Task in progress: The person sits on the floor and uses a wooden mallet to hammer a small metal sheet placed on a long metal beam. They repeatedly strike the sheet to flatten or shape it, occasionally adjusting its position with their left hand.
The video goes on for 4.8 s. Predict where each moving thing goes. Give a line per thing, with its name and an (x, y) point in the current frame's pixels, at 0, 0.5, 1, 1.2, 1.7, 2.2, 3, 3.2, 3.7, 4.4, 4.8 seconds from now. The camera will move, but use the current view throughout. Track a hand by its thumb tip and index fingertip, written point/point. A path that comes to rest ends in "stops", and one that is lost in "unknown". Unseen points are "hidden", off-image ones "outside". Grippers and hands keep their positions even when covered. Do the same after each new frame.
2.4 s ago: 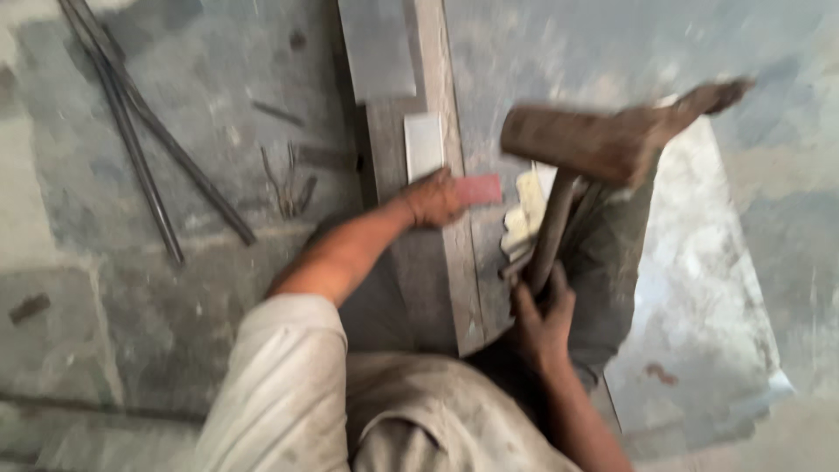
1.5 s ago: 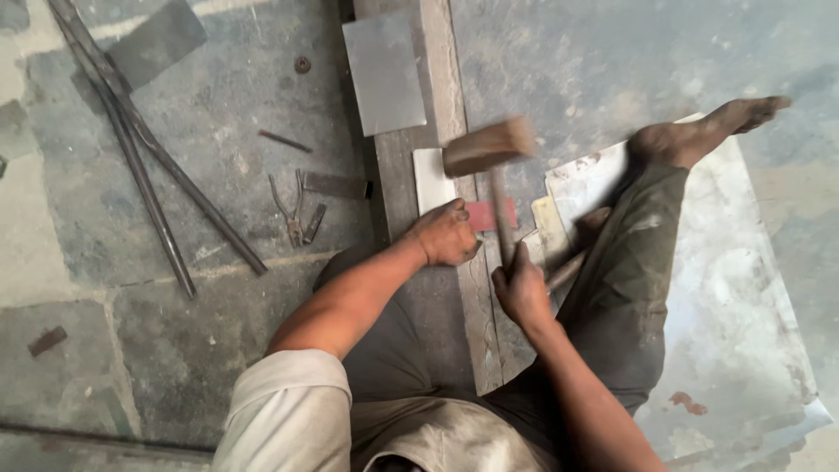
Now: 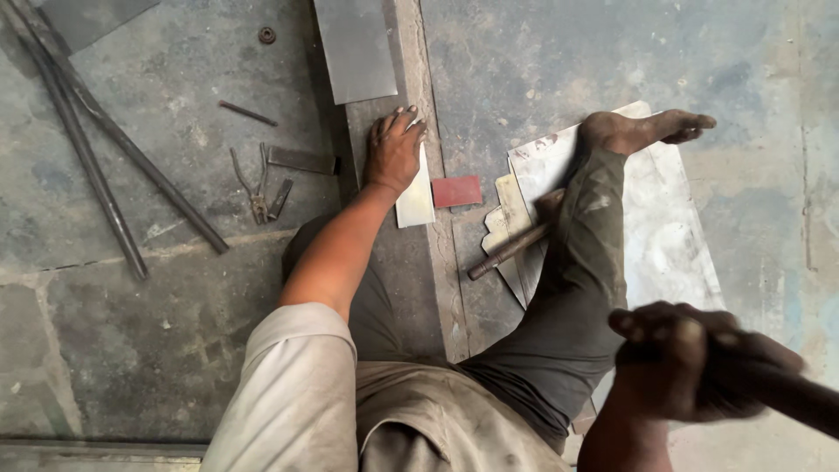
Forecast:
wooden mallet: (780, 387) (478, 218) (747, 306) (559, 188) (763, 258) (639, 117) (755, 117) (786, 296) (782, 173) (737, 199) (508, 164)
left hand: (420, 136)/(425, 126) (416, 143)/(421, 131) (404, 140)/(403, 122) (400, 141)/(400, 123) (404, 137)/(401, 127) (407, 133)/(400, 121) stops
right hand: (679, 329)/(724, 349) (474, 306)/(480, 301) (706, 274)/(705, 284) (475, 270)/(486, 259) (720, 234)/(717, 249) (546, 223)/(545, 217) (619, 233)/(610, 246) (749, 260)/(745, 272) (657, 262)/(673, 248) (657, 224)/(654, 232) (490, 249)/(493, 248)

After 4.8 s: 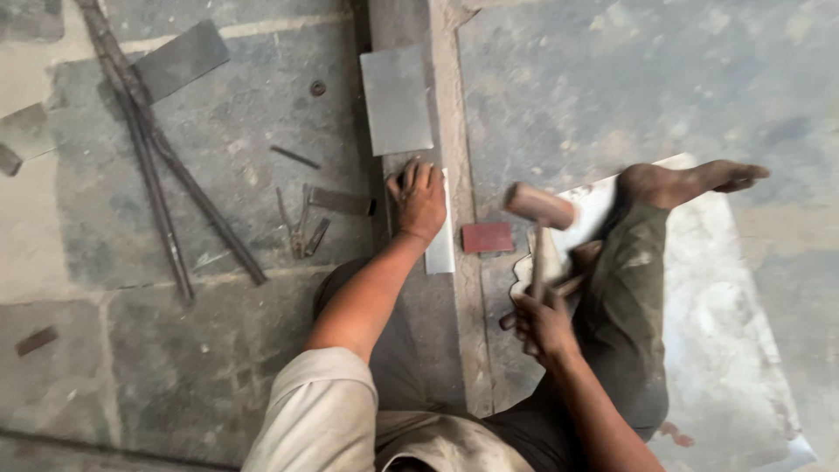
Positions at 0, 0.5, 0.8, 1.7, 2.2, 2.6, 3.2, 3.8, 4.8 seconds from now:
wooden mallet: (540, 215) (499, 252) (520, 260) (511, 277) (515, 272) (583, 314) (816, 294) (560, 180) (735, 451)
narrow folded metal strip: (440, 233) (440, 235) (438, 234) (453, 234) (439, 253) (437, 239) (436, 238) (427, 232) (430, 220)
left hand: (441, 178)/(438, 170) (440, 183)/(436, 173) (444, 182)/(433, 174) (426, 232)/(432, 222) (450, 266)/(405, 214) (438, 281)/(422, 208) (425, 284)/(425, 208) (417, 276)/(418, 200) (417, 266)/(420, 194)
right hand: (518, 300)/(522, 298) (518, 345)/(521, 343) (503, 337)/(505, 329) (489, 322)/(493, 327) (491, 312)/(499, 327) (494, 377)/(498, 363) (624, 391)/(629, 356) (536, 312)/(527, 291) (625, 408)/(581, 376)

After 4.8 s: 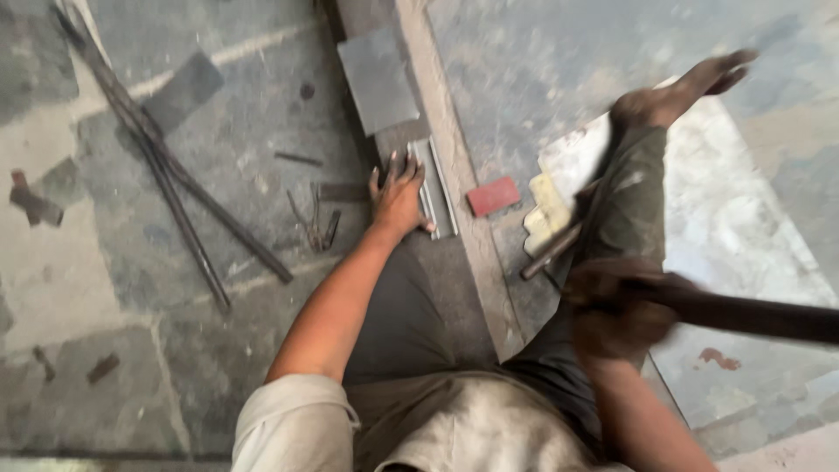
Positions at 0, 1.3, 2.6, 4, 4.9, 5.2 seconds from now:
wooden mallet: (747, 315) (791, 258) (793, 329) (431, 71) (436, 161) (656, 31)
right hand: (637, 301)/(593, 285) (674, 348)/(637, 306) (560, 326)/(545, 303) (493, 225)/(504, 183) (496, 257)/(501, 233) (562, 297)/(562, 270)

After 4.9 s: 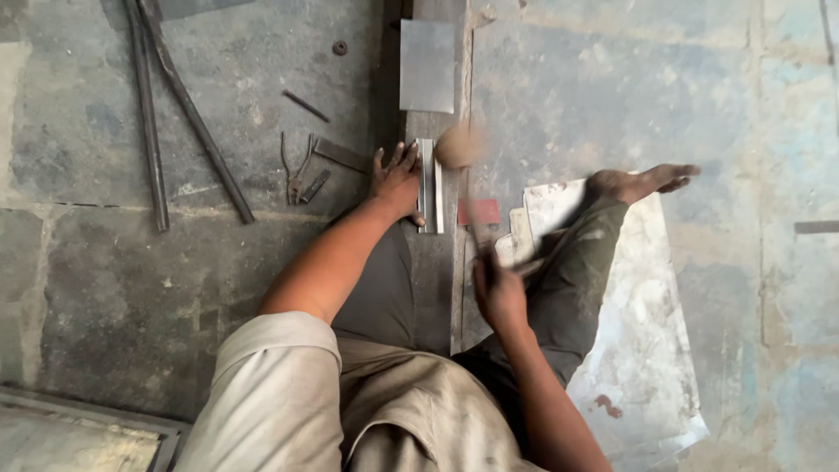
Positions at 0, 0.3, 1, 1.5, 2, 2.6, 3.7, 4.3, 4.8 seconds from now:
wooden mallet: (461, 157) (722, 112) (768, 344) (767, 366) (659, 162) (645, 167) (554, 160) (540, 138) (495, 168)
narrow folded metal strip: (429, 186) (430, 186) (426, 186) (425, 185) (431, 165) (436, 164) (434, 185) (432, 196) (432, 202)
left hand: (422, 225)/(418, 156) (421, 227)/(417, 155) (417, 229)/(413, 158) (417, 229)/(413, 156) (422, 209)/(419, 135) (426, 205)/(424, 133) (426, 228)/(421, 155) (425, 239)/(419, 167) (424, 244)/(419, 172)
right hand: (484, 258)/(493, 239) (567, 288)/(568, 268) (540, 331)/(544, 308) (620, 354)/(618, 330) (543, 295)/(543, 294) (539, 300)/(544, 293) (507, 276)/(502, 281) (504, 267)/(505, 279) (481, 261)/(487, 270)

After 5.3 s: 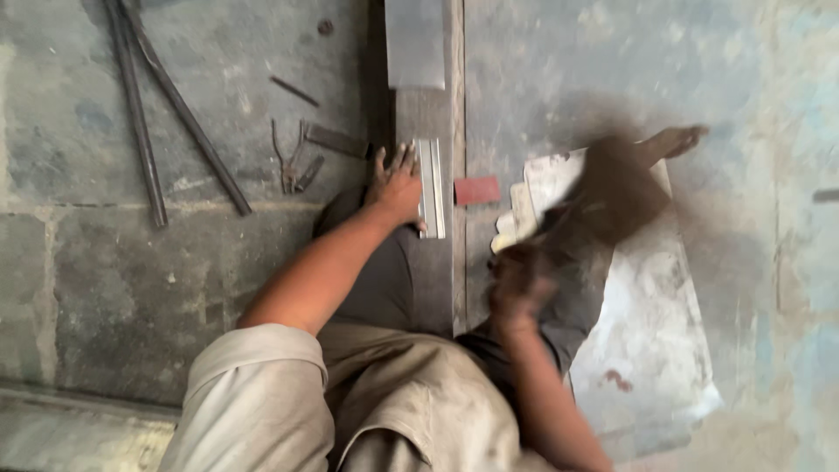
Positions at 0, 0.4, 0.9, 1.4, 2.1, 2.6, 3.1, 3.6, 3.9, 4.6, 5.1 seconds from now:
wooden mallet: (610, 194) (753, 250) (533, 120) (469, 206) (471, 216) (473, 223) stops
narrow folded metal strip: (430, 189) (427, 187) (429, 182) (410, 169) (486, 220) (607, 325) (652, 389) (620, 408) (629, 409) (572, 220) (502, 158)
left hand: (422, 230)/(414, 155) (421, 231)/(413, 155) (419, 220)/(417, 153) (430, 173)/(385, 117) (490, 237)/(505, 202) (602, 403)/(611, 373) outside outside outside (594, 211)/(589, 194) (512, 130)/(506, 119)
right hand: (511, 251)/(512, 244) (615, 271)/(607, 257) (493, 234)/(495, 246) (453, 255)/(457, 263) (474, 273)/(480, 240) (560, 326)/(554, 313) (575, 372)/(583, 356) (570, 377)/(586, 361) (606, 383)/(648, 353) (544, 233)/(548, 236) (489, 195)/(499, 183)

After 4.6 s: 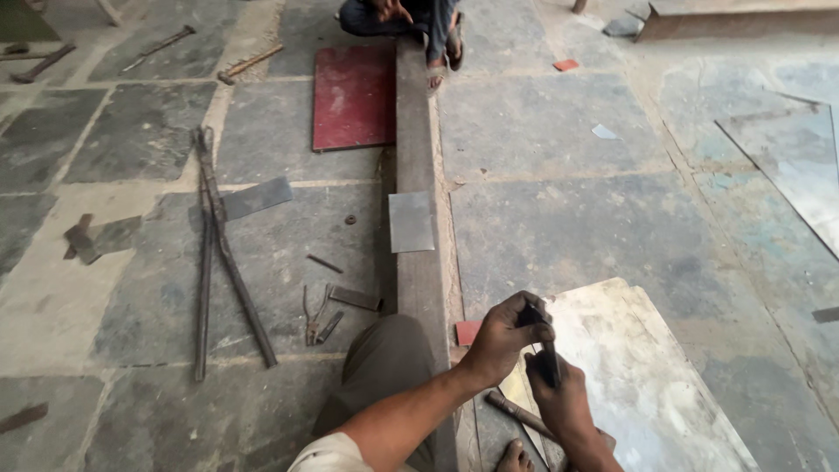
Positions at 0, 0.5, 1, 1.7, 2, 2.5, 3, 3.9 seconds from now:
narrow folded metal strip: (547, 346) (486, 306) (458, 290) (443, 290) (427, 295) (449, 325) (455, 224) (455, 224)
left hand: (547, 329)/(542, 317) (484, 278)/(483, 272) (451, 257)/(427, 246) (436, 269)/(431, 233) (428, 296)/(426, 268) (444, 311)/(439, 302) (434, 295)/(426, 275) (442, 314)/(427, 256)
right hand: (530, 363)/(536, 367) (479, 334)/(488, 324) (466, 339)/(455, 310) (425, 373)/(430, 333) (405, 382)/(438, 300) (448, 345)/(445, 350) (471, 310)/(482, 298) (451, 330)/(456, 348)

